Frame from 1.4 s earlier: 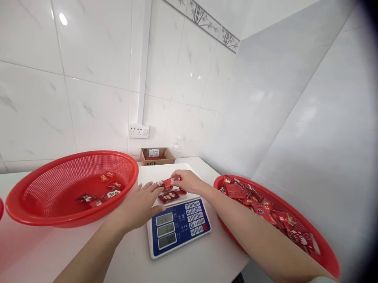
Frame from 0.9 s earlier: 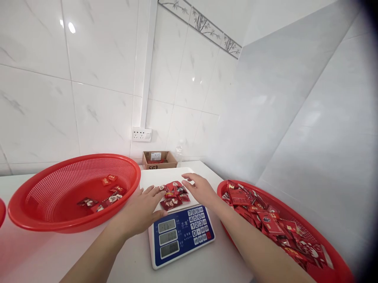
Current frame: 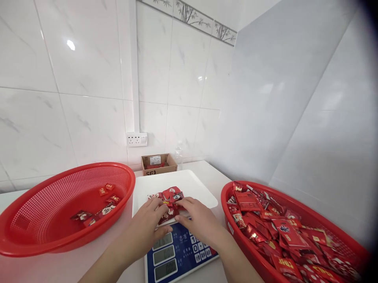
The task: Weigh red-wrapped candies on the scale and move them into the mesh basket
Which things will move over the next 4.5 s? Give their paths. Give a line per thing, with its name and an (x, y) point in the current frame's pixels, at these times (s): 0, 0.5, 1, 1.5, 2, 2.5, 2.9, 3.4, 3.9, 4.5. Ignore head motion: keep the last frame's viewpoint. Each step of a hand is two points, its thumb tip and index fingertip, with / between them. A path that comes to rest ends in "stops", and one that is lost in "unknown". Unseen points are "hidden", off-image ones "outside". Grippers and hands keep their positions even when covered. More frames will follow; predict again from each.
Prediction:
red milk candy with cartoon face: (176, 206) (181, 197) (159, 195) (159, 195) (154, 203) (158, 201) (175, 194) (183, 206) stops
left hand: (169, 226)/(172, 217) (172, 213)/(174, 203) (150, 198)/(151, 208) (151, 197)/(153, 210) (150, 197)/(154, 210) (153, 198)/(153, 214) (166, 212)/(167, 213) (162, 222)/(167, 217) (157, 222)/(162, 224) (154, 194)/(158, 208)
right hand: (178, 214)/(173, 204) (179, 196)/(175, 205) (164, 188)/(163, 213) (166, 185)/(167, 212) (159, 194)/(163, 218) (160, 197)/(161, 216) (178, 186)/(176, 191) (179, 194)/(176, 194) (169, 207)/(164, 209) (160, 199)/(159, 187)

